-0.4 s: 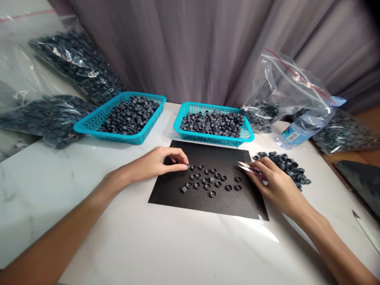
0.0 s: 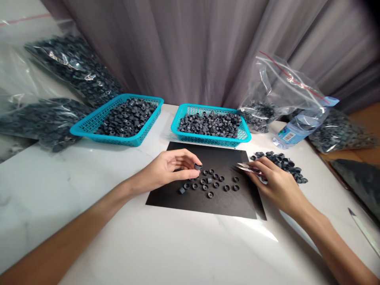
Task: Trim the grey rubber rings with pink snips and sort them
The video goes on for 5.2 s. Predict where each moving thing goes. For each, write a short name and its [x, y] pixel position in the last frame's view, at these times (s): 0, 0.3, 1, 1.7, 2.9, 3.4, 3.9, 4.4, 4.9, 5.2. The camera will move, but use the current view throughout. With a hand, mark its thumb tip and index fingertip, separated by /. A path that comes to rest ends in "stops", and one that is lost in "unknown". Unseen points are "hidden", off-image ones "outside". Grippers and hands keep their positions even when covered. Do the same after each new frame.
pink snips: [249, 169] [249, 170] [247, 171] [246, 173] [226, 181] [225, 179] [225, 180] [225, 180] [228, 179] [244, 168]
grey rubber ring: [198, 167] [203, 168] [206, 170] [208, 173] [214, 178] stops
left hand: [199, 175]/[199, 167] [207, 176]/[207, 168] [208, 174]/[214, 168] [208, 176]/[219, 170] [214, 184]/[223, 173] [215, 184]/[223, 174] [215, 183]/[222, 174] [215, 184]/[223, 173] stops
right hand: [250, 172]/[248, 169] [250, 172]/[247, 169] [249, 174]/[247, 170] [243, 177]/[236, 171] [235, 188]/[223, 170] [234, 186]/[222, 169] [233, 187]/[221, 170] [233, 187]/[221, 170] [234, 185]/[223, 170] [246, 174]/[239, 160]

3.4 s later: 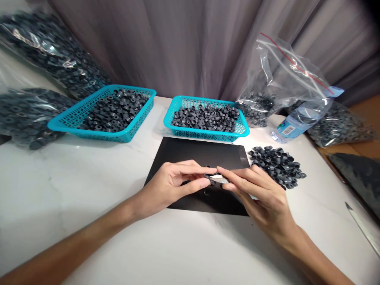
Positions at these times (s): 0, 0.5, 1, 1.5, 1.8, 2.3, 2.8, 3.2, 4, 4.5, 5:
pink snips: [221, 179] [221, 179] [221, 179] [224, 179] [241, 165] [236, 187] [250, 183] [244, 179] [237, 163] [235, 163] [232, 162]
grey rubber ring: [208, 177] [208, 176] [208, 176] [209, 177] [208, 175] [208, 176] [205, 176] [207, 178] [209, 179] [206, 178] [200, 173]
left hand: [210, 183]/[219, 172] [210, 182]/[218, 172] [210, 183]/[219, 171] [210, 183]/[220, 171] [209, 180]/[220, 170] [209, 182]/[220, 172] [208, 180]/[218, 172] [211, 184]/[207, 177] [208, 181]/[217, 176] [206, 179]/[215, 176] [198, 174]/[203, 171]
right hand: [231, 185]/[218, 167] [230, 186]/[217, 168] [230, 186]/[217, 169] [230, 184]/[219, 168] [243, 172]/[237, 157] [226, 192]/[218, 170] [240, 181]/[231, 177] [237, 177]/[228, 176] [237, 166]/[233, 159] [236, 166]/[232, 156] [214, 182]/[217, 165]

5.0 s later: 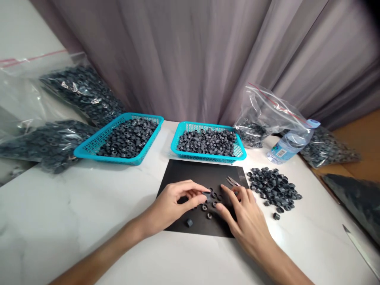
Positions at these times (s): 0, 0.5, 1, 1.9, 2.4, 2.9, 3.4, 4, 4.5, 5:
small batch of dark rubber rings: [210, 205] [187, 201] [192, 198] [189, 187] hidden hidden hidden hidden hidden hidden
left hand: [206, 197]/[209, 193] [193, 194]/[197, 192] [189, 187]/[190, 182] [187, 182]/[189, 187] [181, 172]/[184, 176] [181, 174]/[185, 178] [183, 174]/[185, 177] [200, 140]/[194, 126] [203, 141]/[202, 135] [201, 128]/[200, 122]
right hand: [219, 203]/[221, 186] [172, 220]/[192, 181] [178, 203]/[193, 181] [186, 186]/[187, 187] [216, 159]/[215, 167] [248, 110]/[249, 102] [239, 112]/[240, 107] [290, 107]/[282, 113] [260, 181]/[255, 185] [251, 190]/[246, 191]

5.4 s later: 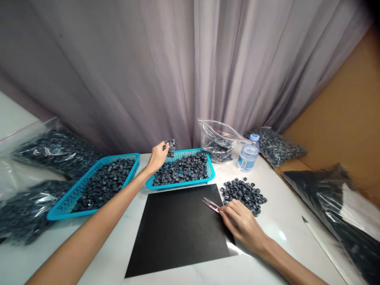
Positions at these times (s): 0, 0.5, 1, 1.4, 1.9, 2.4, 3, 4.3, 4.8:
handful of grey rubber rings: [170, 148] [174, 182] [191, 208] [191, 209] [183, 213] [180, 210] stops
left hand: [174, 147]/[171, 142] [175, 173]/[172, 181] [190, 199]/[188, 202] [190, 205]/[190, 201] [175, 203]/[182, 198] [170, 179]/[167, 170] [178, 173]/[178, 167] [184, 173]/[188, 169] [186, 168]/[188, 159]
right hand: [223, 213]/[219, 216] [226, 213]/[222, 215] [226, 216]/[221, 217] [221, 216]/[214, 208] [224, 217]/[219, 208] [223, 221]/[217, 213] [223, 217]/[217, 211] [222, 215]/[216, 208] [223, 216]/[215, 208]

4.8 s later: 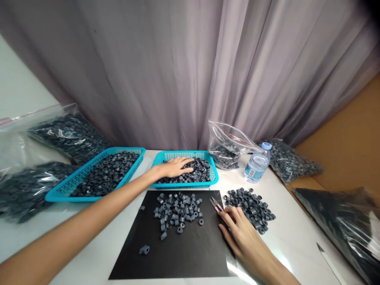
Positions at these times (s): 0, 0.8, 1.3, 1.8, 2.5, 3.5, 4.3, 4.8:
pink snips: [218, 208] [218, 207] [219, 206] [218, 205] [218, 213] [217, 213] [215, 215] [215, 215]
left hand: [190, 169]/[193, 160] [178, 163]/[175, 162] [186, 163]/[186, 156] [205, 178]/[208, 166] [141, 216]/[149, 210] [154, 265]/[149, 243] [154, 222]/[148, 234] [155, 221]/[152, 229]
right hand: [224, 226]/[216, 215] [224, 225]/[217, 215] [224, 225]/[217, 215] [223, 225]/[216, 215] [226, 230]/[222, 221] [225, 232]/[221, 226] outside/[204, 266] unknown

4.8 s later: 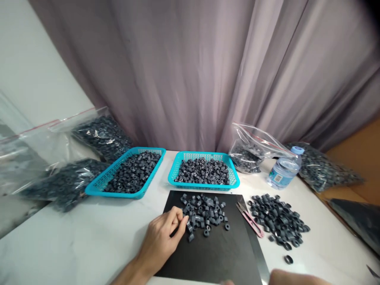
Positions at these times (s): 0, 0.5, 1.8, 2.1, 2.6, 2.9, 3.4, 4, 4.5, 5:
grey rubber ring: hidden hidden [210, 233] [207, 224] [210, 216] [210, 225] [218, 224] [217, 224] [219, 228] [220, 232]
grey rubber ring: hidden hidden hidden [216, 226] [226, 225] [226, 233] [229, 230] [229, 224] [232, 231] [227, 231]
left hand: [181, 217]/[178, 224] [187, 220]/[185, 216] [208, 238]/[206, 235] [207, 227]/[209, 223] [207, 221]/[214, 213] [208, 228]/[212, 224] [221, 232]/[219, 224] [214, 223]/[217, 226] [217, 226]/[219, 225] [218, 231]/[225, 227]

